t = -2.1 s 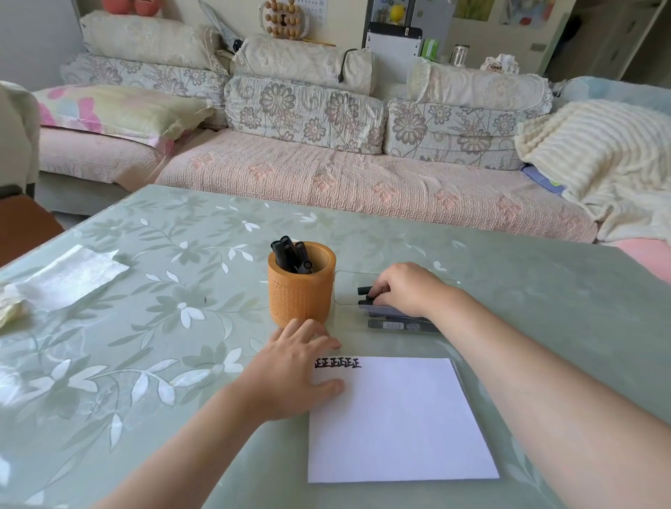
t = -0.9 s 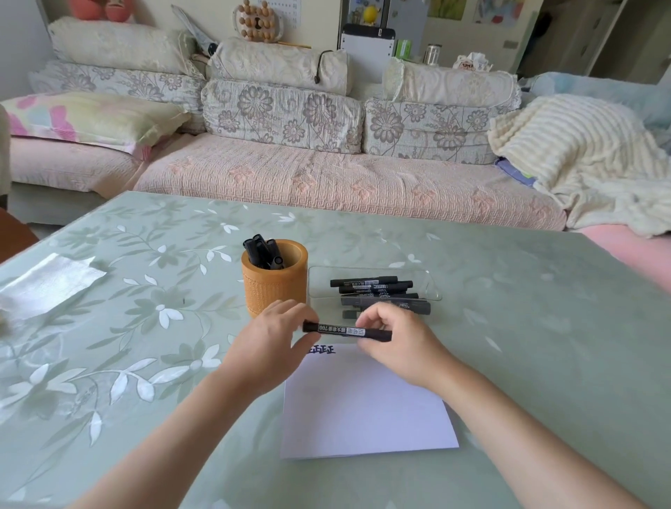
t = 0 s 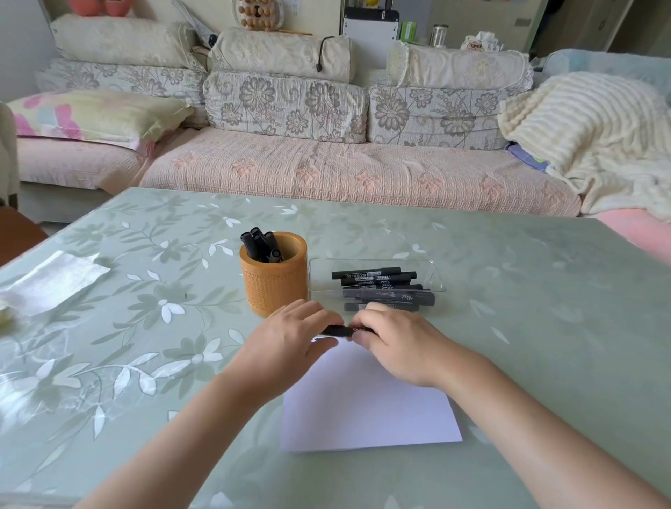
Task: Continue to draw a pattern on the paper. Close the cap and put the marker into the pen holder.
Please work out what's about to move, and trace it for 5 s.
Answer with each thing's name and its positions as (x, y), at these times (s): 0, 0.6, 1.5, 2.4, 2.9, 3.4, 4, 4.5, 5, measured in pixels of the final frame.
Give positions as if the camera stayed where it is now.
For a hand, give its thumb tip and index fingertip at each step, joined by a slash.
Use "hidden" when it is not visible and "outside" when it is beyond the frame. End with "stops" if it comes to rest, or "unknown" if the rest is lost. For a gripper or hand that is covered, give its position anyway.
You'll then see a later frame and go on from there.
black marker: (351, 332) (347, 332) (356, 308) (379, 326) (377, 333) (376, 339) (376, 340) (383, 326) (357, 330)
black marker cap: (333, 331) (333, 332) (284, 328) (280, 336) (280, 336) (280, 336) (280, 336) (280, 336) (287, 334)
left hand: (336, 340)/(341, 325) (330, 331)/(327, 337) (288, 327)/(288, 320) (337, 393)/(336, 377) (338, 390)/(335, 373) (338, 390)/(336, 374) (338, 388)/(336, 372) (335, 388)/(335, 374) (283, 329)/(287, 318)
right hand: (351, 328)/(346, 331) (347, 330)/(352, 338) (371, 316)/(344, 312) (349, 332)/(357, 336) (346, 337)/(360, 340) (349, 343)/(361, 345) (345, 344)/(359, 345) (351, 330)/(359, 328) (360, 314)/(329, 307)

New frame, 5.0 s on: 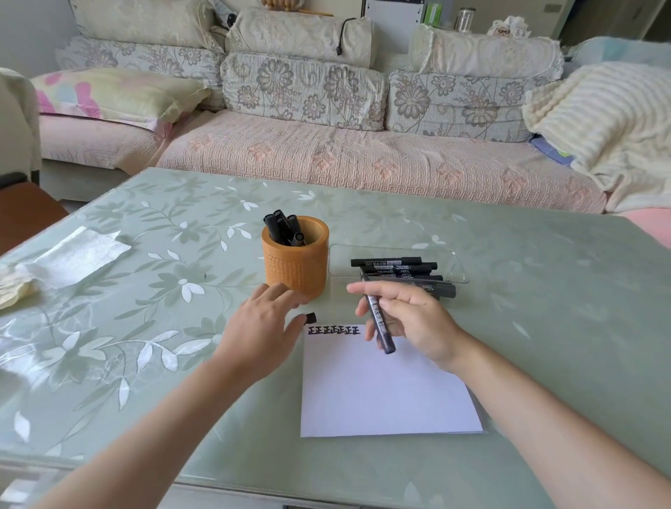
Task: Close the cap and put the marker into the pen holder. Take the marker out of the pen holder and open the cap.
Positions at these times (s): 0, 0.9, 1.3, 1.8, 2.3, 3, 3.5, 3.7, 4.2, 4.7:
black marker: (377, 318) (372, 305) (354, 315) (349, 310) (351, 231) (303, 228) stops
black marker cap: (307, 318) (323, 305) (323, 313) (325, 308) (350, 201) hidden hidden hidden hidden hidden
left hand: (304, 313)/(307, 303) (320, 310)/(327, 304) (326, 313)/(333, 314) (330, 303)/(333, 308) (327, 332)/(320, 302) (332, 338)/(328, 304) (338, 340)/(334, 304) (338, 340)/(333, 306) (337, 338)/(333, 306) (331, 307)/(329, 281)
right hand: (382, 301)/(352, 293) (373, 310)/(360, 300) (354, 322)/(352, 313) (351, 309)/(342, 311) (350, 228)/(349, 224) (317, 227)/(308, 227) (376, 271)/(371, 263) (367, 271)/(361, 263) (356, 270)/(353, 269) (368, 244)/(349, 239)

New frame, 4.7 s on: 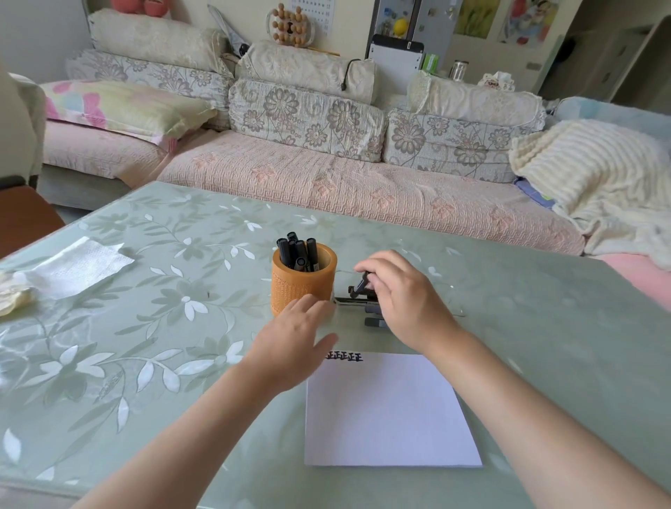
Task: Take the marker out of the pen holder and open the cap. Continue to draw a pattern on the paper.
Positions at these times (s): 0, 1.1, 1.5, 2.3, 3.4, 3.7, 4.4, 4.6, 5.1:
black marker: (364, 283) (374, 341) (376, 337) (373, 339) (381, 323) (396, 343) (405, 344) (405, 348) (403, 353)
black marker cap: hidden (357, 339) (358, 335) (358, 335) (303, 337) stops
left hand: (337, 333)/(336, 308) (358, 344)/(360, 336) (363, 335)/(354, 343) (361, 337)/(355, 337) (310, 335)/(312, 334) (310, 327)/(319, 319) (363, 402)/(361, 378) stops
right hand: (377, 274)/(359, 268) (377, 342)/(368, 335) (384, 342)/(382, 339) (377, 336)/(393, 352) (398, 339)/(382, 344) (398, 355)/(372, 334) (376, 348)/(381, 347) (375, 352)/(389, 355) (375, 355)/(389, 358)

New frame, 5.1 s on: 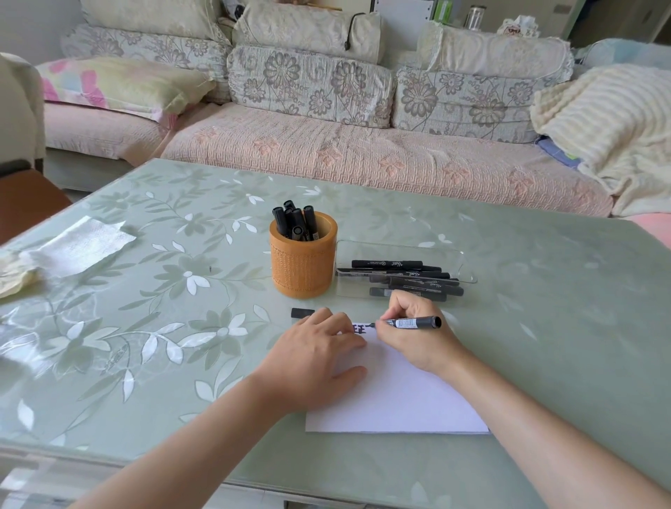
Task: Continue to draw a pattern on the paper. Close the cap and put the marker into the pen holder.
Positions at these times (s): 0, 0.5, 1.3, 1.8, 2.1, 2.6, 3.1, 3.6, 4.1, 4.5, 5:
black marker: (408, 322) (410, 321) (410, 308) (392, 312) (374, 303) (375, 305) (365, 306) (358, 230) (326, 209) (311, 213) (309, 214)
black marker cap: (302, 313) (302, 313) (302, 313) (302, 313) (304, 299) (327, 304) (339, 303) (343, 212) (329, 189) (309, 199) hidden
left hand: (365, 369)/(365, 346) (365, 368)/(364, 345) (361, 366)/(364, 344) (299, 308)/(309, 294) (302, 304)/(311, 295) (323, 309)/(329, 304) (334, 302)/(338, 304) (303, 217)/(304, 196) (303, 215)/(296, 183) (306, 200)/(306, 176) (303, 213)/(305, 197)
right hand: (379, 325)/(393, 327) (380, 325)/(394, 327) (378, 311)/(379, 305) (387, 300)/(365, 300) (374, 309)/(368, 296) (372, 307)/(362, 298) (362, 310)/(359, 312) (362, 237)/(352, 226) (321, 218)/(322, 213) (308, 217)/(305, 225) (369, 247)/(359, 245)

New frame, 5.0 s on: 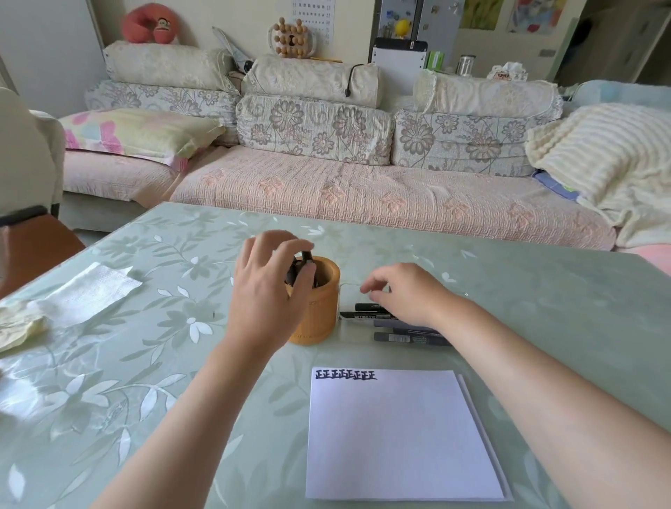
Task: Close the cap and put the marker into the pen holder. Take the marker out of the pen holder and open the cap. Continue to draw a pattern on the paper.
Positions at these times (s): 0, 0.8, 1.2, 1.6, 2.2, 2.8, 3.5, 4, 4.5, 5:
black marker: hidden (366, 316) (369, 285) (369, 325) (417, 338) (405, 365) (393, 362) (416, 354) (404, 339) (430, 351)
black marker cap: hidden hidden hidden hidden hidden (394, 361) (379, 361) (337, 347) (318, 354) (312, 355)
left hand: (305, 263)/(307, 247) (359, 395)/(353, 359) (348, 355)/(345, 335) (347, 335)/(342, 315) (378, 360)/(379, 361) (392, 364)/(401, 348) (382, 360)/(373, 365) (337, 342)/(338, 350) (318, 347)/(317, 341) (388, 432)/(387, 407)
right hand: (372, 292)/(362, 289) (356, 314)/(352, 314) (353, 289)/(356, 282) (362, 333)/(357, 324) (423, 336)/(421, 329) (403, 367)/(412, 385) (394, 362)/(400, 367) (414, 355)/(405, 352) (421, 350)/(396, 356) (411, 348)/(406, 344)

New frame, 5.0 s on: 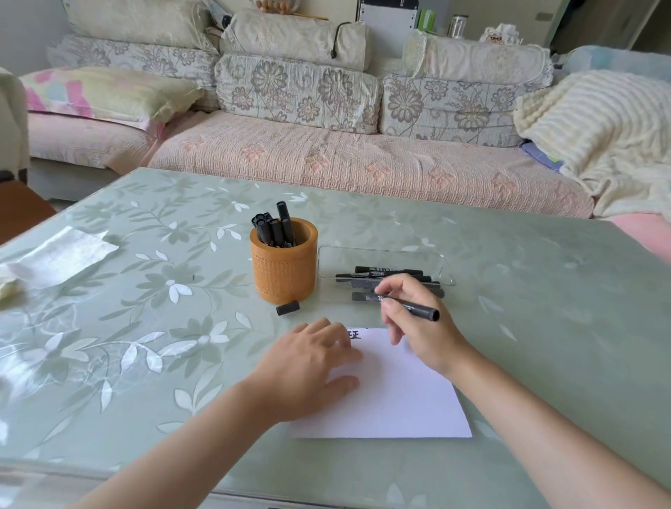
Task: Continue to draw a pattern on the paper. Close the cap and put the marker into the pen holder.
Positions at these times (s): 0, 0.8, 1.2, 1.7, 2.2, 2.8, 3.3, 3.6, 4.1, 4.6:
black marker: (402, 305) (401, 325) (401, 328) (401, 328) (409, 322) (394, 301) (366, 301) (372, 307) (355, 317) (345, 303)
black marker cap: (287, 307) (287, 307) (287, 307) (287, 307) (287, 307) (294, 308) (306, 299) (316, 303) (323, 313) (324, 302)
left hand: (360, 379)/(361, 358) (361, 376)/(359, 353) (359, 376)/(358, 352) (360, 377)/(359, 352) (359, 377)/(359, 353) (292, 315)/(299, 304) (301, 305)/(308, 297) (311, 308)/(318, 301) (325, 314)/(329, 311) (321, 301)/(328, 300)
right hand: (384, 302)/(379, 299) (371, 327)/(387, 329) (374, 331)/(389, 331) (373, 330)/(389, 331) (380, 329)/(393, 327) (377, 305)/(357, 293) (374, 310)/(372, 303) (373, 312)/(365, 301) (357, 331)/(351, 315) (346, 303)/(348, 316)

